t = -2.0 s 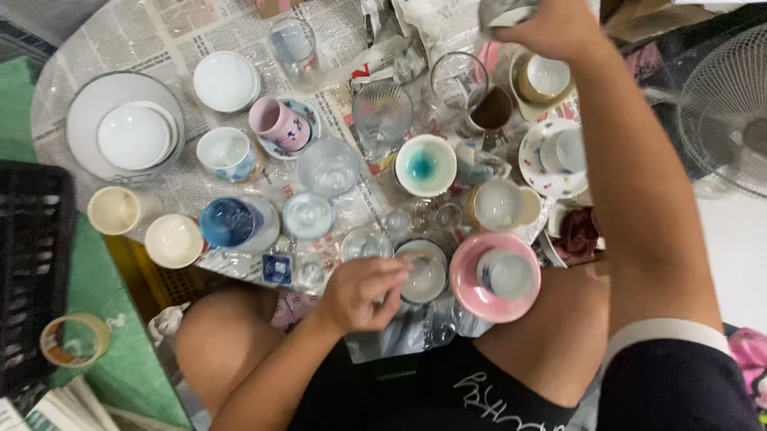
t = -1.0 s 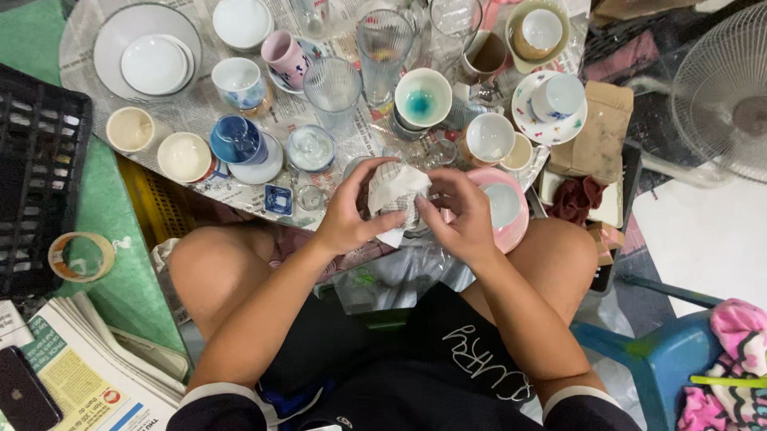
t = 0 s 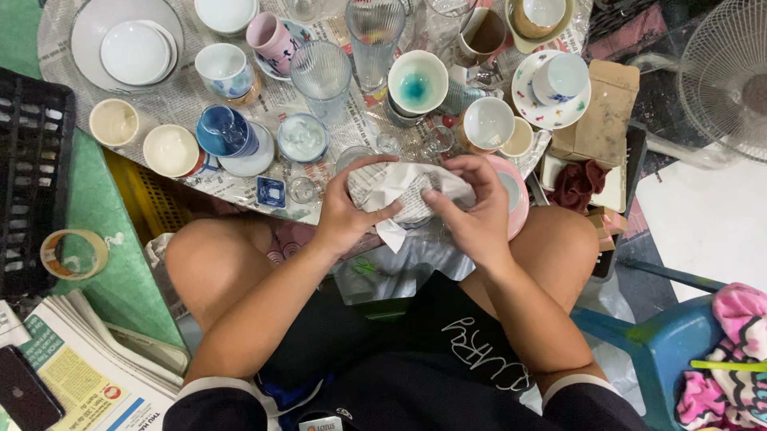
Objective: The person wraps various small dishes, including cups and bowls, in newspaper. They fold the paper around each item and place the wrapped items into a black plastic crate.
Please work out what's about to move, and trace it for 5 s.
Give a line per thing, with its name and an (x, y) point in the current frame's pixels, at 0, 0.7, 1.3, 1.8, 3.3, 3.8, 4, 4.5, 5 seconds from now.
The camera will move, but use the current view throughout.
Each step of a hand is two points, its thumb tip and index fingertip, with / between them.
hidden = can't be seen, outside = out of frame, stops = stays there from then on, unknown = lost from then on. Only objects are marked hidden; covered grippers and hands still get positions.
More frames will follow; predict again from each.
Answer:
small white patterned cup: hidden (388, 202) (400, 201) (410, 200) (409, 234) (477, 216) (491, 208) (556, 152) (541, 4)
newspaper piece with light blue panel: (405, 195) (394, 184) (388, 183) (398, 183) (370, 215) (397, 222) (404, 223) (402, 223) (414, 246)
left hand: (401, 208)/(389, 159) (374, 199)/(370, 159) (380, 197)/(366, 157) (384, 219)/(389, 150) (360, 200)/(369, 201) (367, 207)/(368, 208) (370, 209)/(368, 210) (365, 205)/(369, 203) (376, 217)/(373, 219)
right hand: (427, 194)/(446, 165) (429, 243)/(434, 242) (414, 219)/(408, 191) (422, 205)/(420, 176) (433, 225)/(415, 200) (481, 214)/(486, 174) (489, 199)/(501, 162) (546, 141)/(571, 110) outside

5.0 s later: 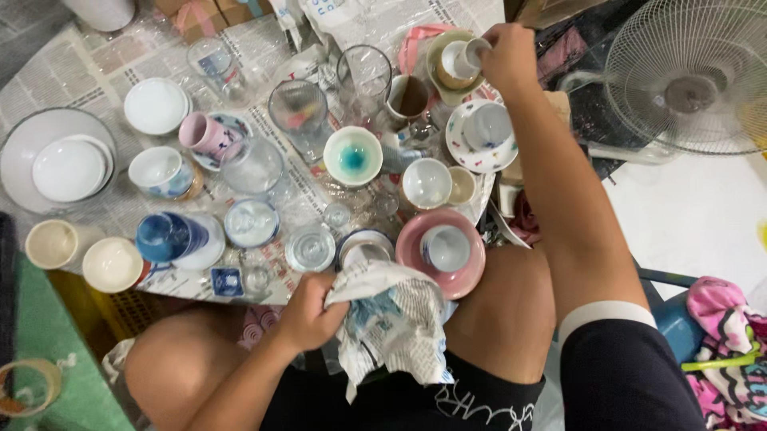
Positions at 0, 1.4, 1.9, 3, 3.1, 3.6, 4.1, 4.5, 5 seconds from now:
small white patterned cup: (473, 55) (468, 80) stops
newspaper piece with light blue panel: (389, 321) (341, 360) (340, 310) (334, 358) (340, 365) (352, 320) (355, 323) (332, 343) (328, 348)
left hand: (347, 298)/(345, 299) (329, 286)/(317, 255) (302, 298)/(260, 263) (266, 305)/(263, 291) (268, 308)/(263, 296) (299, 321)/(298, 303) (307, 319)/(299, 310) (273, 336)/(267, 317) (250, 356)/(279, 353)
right hand: (481, 46)/(484, 38) (348, 380)/(353, 281) (394, 283)/(382, 275) (368, 300)/(366, 284) (374, 290)/(369, 280) (392, 256)/(394, 256) (383, 264)/(384, 264) (376, 278)/(370, 270) (359, 296)/(364, 246)

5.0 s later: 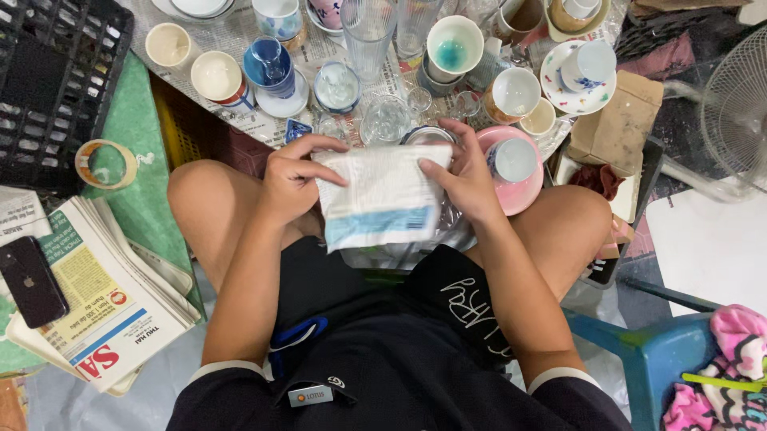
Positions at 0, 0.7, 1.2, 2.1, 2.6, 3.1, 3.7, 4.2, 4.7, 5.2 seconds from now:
newspaper piece with light blue panel: (381, 198) (392, 212) (407, 202) (402, 195) (403, 178) (395, 187) (387, 196) (391, 225) (393, 182) (388, 187)
left hand: (316, 179)/(345, 178) (382, 203)/(377, 194) (380, 211)/(376, 173) (371, 175)/(359, 178) (362, 173)/(367, 161) (341, 170)/(353, 168) (368, 175)/(367, 165) (387, 202)/(389, 191) (370, 180)/(369, 169) (352, 177)/(369, 172)
right hand: (421, 163)/(439, 121) (428, 176)/(419, 173) (435, 176)/(428, 170) (437, 160)/(447, 152) (425, 170)/(426, 161) (448, 176)/(431, 180) (412, 169)/(412, 167) (406, 196)/(405, 179) (406, 182)/(410, 166) (397, 183)/(415, 148)

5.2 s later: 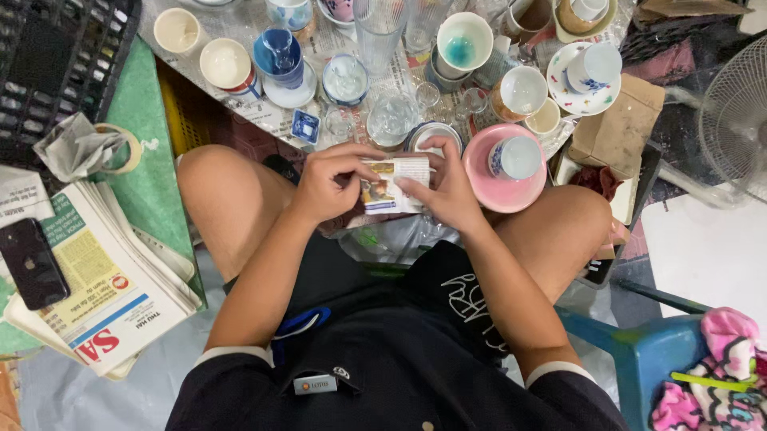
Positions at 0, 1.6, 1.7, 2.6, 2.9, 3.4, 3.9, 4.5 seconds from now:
left hand: (359, 174)/(376, 170) outside outside outside outside outside (69, 166)/(67, 140) (403, 92)/(406, 60)
right hand: (402, 182)/(422, 149) (230, 251)/(214, 234) (220, 257)/(203, 240) (249, 251)/(238, 238) (232, 267)/(216, 250) (235, 279)/(219, 259) (254, 274)/(237, 256) (464, 84)/(457, 64)

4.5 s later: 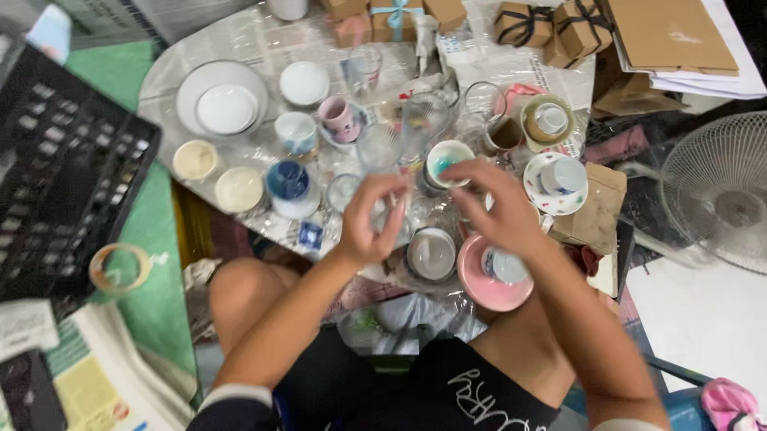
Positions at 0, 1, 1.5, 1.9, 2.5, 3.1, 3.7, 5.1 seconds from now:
newspaper piece with blue headline: (441, 57) (439, 59) (461, 16) (437, 68) (371, 212) (364, 217) (378, 270) (358, 324)
small black dish: hidden hidden hidden hidden hidden (332, 250) (200, 100) (190, 158)
left hand: (401, 203)/(403, 180) (406, 254)/(409, 231) (404, 247)/(410, 223) (389, 237)/(387, 222) (352, 238)/(340, 218) (344, 226)/(337, 190) (188, 87)/(174, 88) (344, 379)/(327, 339)
right hand: (455, 194)/(447, 178) (464, 62)/(472, 64) (507, 19)/(512, 1) unknown

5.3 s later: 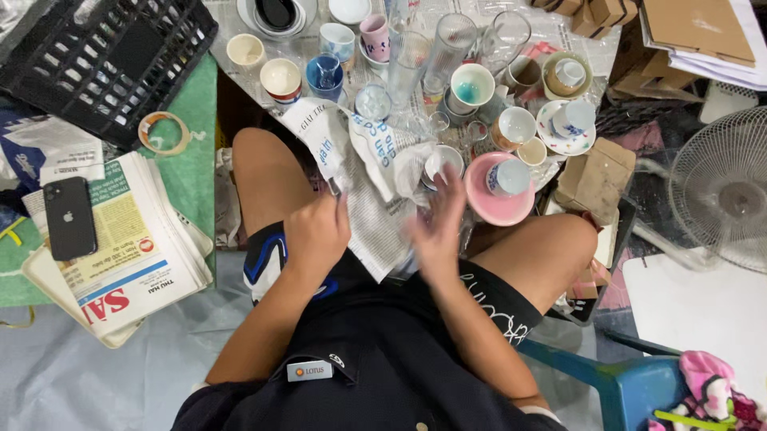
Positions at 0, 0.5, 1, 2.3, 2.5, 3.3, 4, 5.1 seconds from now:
newspaper piece with blue headline: (366, 186) (347, 216) (296, 234) (296, 246) (293, 245) (308, 256) (343, 259) (287, 227)
left hand: (347, 198)/(340, 203) (308, 199)/(314, 208) (277, 219)/(290, 223) (230, 240)/(239, 233) (217, 242)/(238, 234) (303, 222)/(290, 211) (309, 236)/(302, 229) (255, 232)/(253, 218)
right hand: (400, 214)/(447, 169) (409, 196)/(435, 158) (322, 240)/(336, 175) (343, 202)/(337, 207) (353, 202)/(343, 211) (332, 192)/(330, 187) (375, 207)/(379, 199) (314, 219)/(309, 208)

